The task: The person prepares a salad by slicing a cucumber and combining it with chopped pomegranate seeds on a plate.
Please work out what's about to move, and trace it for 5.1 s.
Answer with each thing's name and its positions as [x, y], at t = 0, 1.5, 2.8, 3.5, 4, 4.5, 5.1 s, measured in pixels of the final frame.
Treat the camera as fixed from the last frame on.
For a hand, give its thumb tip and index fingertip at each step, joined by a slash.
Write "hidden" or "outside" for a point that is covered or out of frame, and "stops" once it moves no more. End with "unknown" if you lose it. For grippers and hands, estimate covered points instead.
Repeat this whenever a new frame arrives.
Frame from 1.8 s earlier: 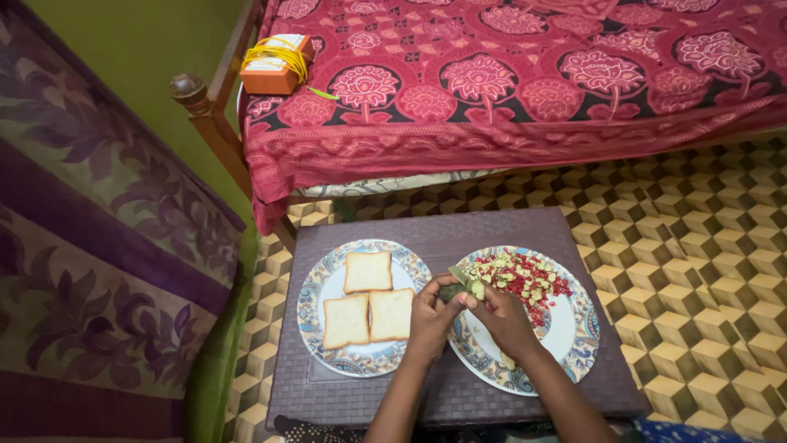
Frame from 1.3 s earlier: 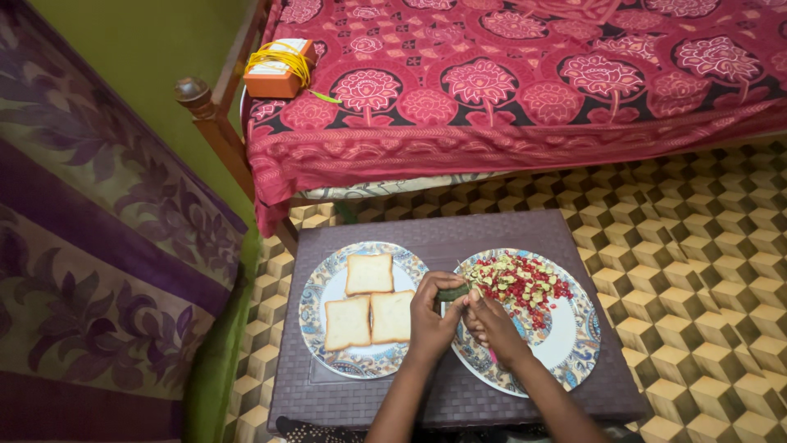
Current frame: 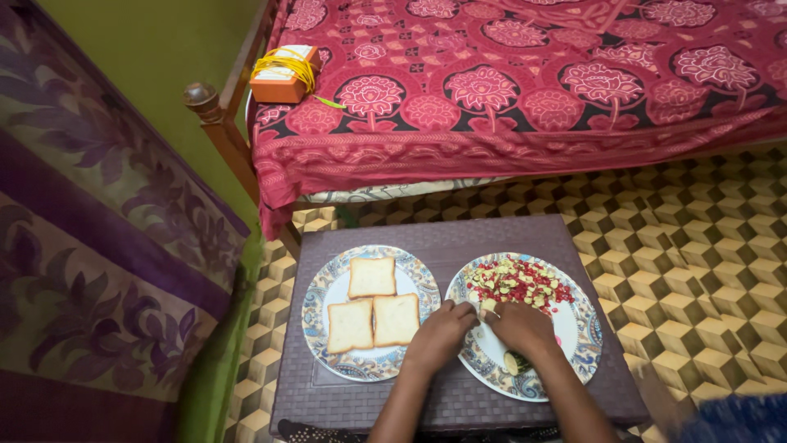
small knife with pink handle: hidden [471, 283] [464, 296] [464, 300] [478, 291] [520, 284] [514, 301]
long dark green cucumber piece: hidden [463, 297] [460, 309] [463, 314] [464, 299] [457, 309] [475, 319]
left hand: [463, 330]/[477, 322] [450, 300]/[457, 285] [453, 312]/[457, 295] [455, 315]/[467, 298] [460, 305]/[457, 289] [474, 318]/[463, 296] [474, 330]/[476, 314]
right hand: [487, 313]/[498, 318] [458, 319]/[485, 310] [458, 325]/[477, 307] [459, 330]/[480, 315] [468, 312]/[486, 313] [523, 308]/[526, 278] [541, 320]/[532, 305]

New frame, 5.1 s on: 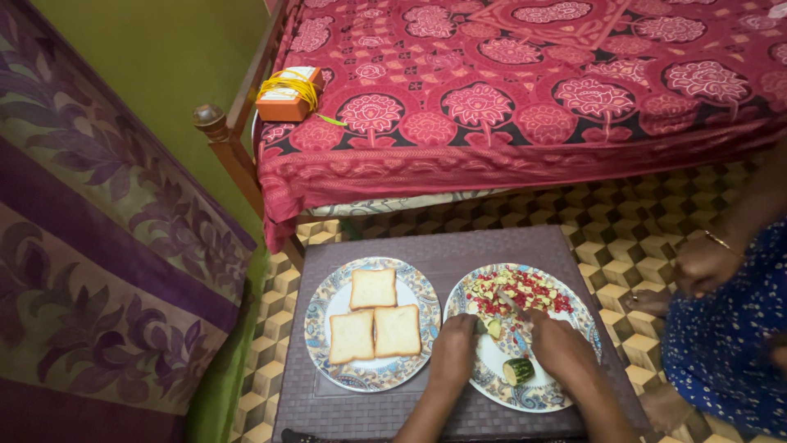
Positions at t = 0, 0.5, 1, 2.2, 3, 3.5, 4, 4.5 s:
small knife with pink handle: [514, 308] [503, 337] [504, 334] [505, 337] [491, 338] [486, 335] [489, 336] [492, 343]
short striped cucumber chunk: [519, 370] [534, 354] [532, 340] stops
right hand: [540, 326]/[531, 312] [524, 369]/[512, 344] [528, 357]/[522, 346] [518, 358]/[520, 345] [504, 380]/[495, 339] [496, 364]/[491, 334] [507, 372]/[497, 336] [507, 379]/[500, 345]

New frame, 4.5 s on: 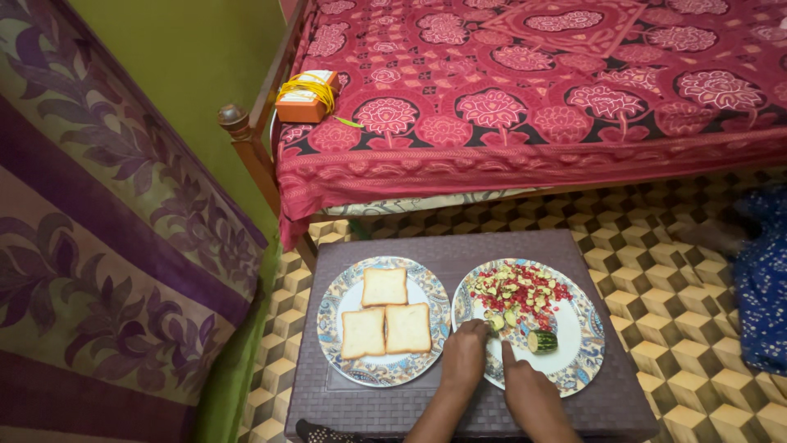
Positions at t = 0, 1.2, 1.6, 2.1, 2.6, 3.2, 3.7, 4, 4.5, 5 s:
small knife with pink handle: [502, 340] [507, 330] [498, 331] [496, 330] [498, 333] [516, 335] [498, 331] [500, 320] [503, 332] [496, 330]
left hand: [480, 336]/[487, 328] [476, 331]/[480, 319] [475, 333]/[478, 315] [476, 334]/[481, 318] [477, 335]/[482, 321] [485, 327]/[479, 317] [486, 333]/[483, 316] [485, 334]/[484, 324] [482, 333]/[483, 318] [483, 327]/[480, 313]
right hand: [517, 375]/[510, 342] [521, 378]/[518, 336] [508, 373]/[506, 332] [507, 365]/[505, 331] [506, 367]/[503, 348] [518, 369]/[519, 355] [506, 361]/[506, 339] [504, 341]/[502, 323] [516, 362]/[509, 340] [509, 369]/[503, 349]

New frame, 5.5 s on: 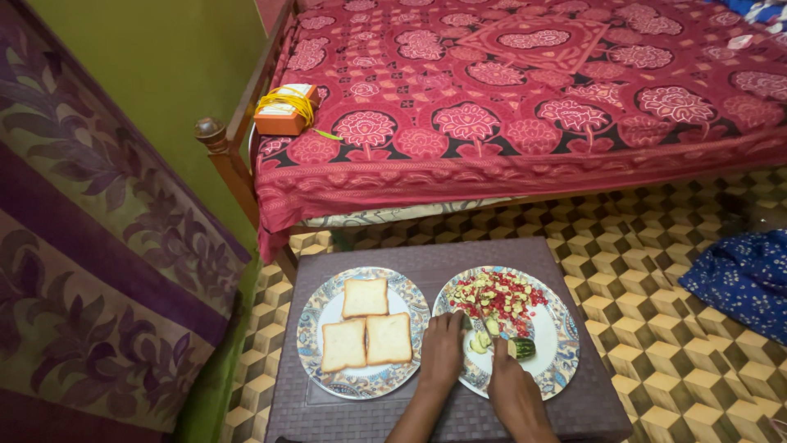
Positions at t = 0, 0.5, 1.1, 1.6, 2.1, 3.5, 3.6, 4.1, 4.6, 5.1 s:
small knife with pink handle: [488, 330] [488, 335] [477, 337] stops
left hand: [464, 333]/[460, 312] [463, 336]/[463, 328] [464, 338]/[456, 326] [468, 338]/[462, 334] stops
right hand: [501, 366]/[501, 342] [497, 362]/[499, 344] [489, 364]/[489, 345] [490, 380]/[484, 346] [482, 370]/[475, 338] [482, 365]/[475, 337] [481, 371]/[474, 342] [493, 372]/[485, 339] [488, 376]/[482, 343] [484, 375]/[480, 346]

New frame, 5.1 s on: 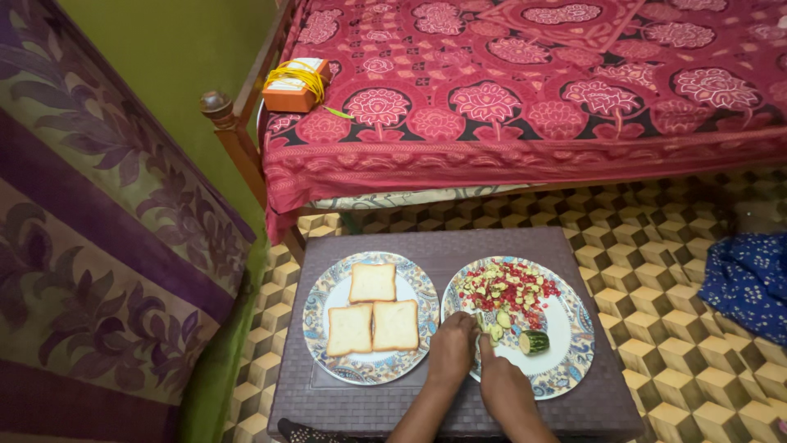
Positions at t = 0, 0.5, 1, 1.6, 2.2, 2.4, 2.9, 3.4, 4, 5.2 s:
small knife with pink handle: [481, 330] [486, 331] [493, 331] [491, 328] [507, 325] [488, 324] [489, 329] [492, 325] [490, 326] [485, 325]
right hand: [492, 368]/[489, 338] [502, 378]/[490, 348] [508, 377]/[502, 341] [512, 368]/[499, 332] [518, 367]/[512, 330] [509, 364]/[496, 330] [510, 366]/[498, 331] [508, 366]/[500, 330] [512, 361]/[499, 329] [504, 358]/[494, 328]

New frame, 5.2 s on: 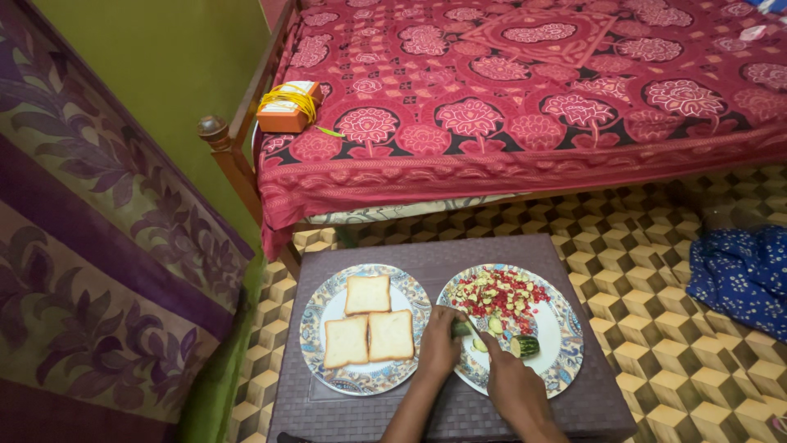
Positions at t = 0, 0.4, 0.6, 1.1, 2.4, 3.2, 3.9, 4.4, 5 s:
small knife with pink handle: [476, 331] [497, 325] [477, 332] [474, 333] [507, 332] [478, 326] [474, 334] [470, 330] [469, 327]
right hand: [495, 364]/[485, 334] [510, 363]/[500, 330] [494, 363]/[485, 335] [493, 370]/[484, 340] [515, 371]/[514, 339] [495, 355]/[488, 331] [490, 376]/[482, 340] [487, 374]/[477, 336] [481, 363]/[478, 329]

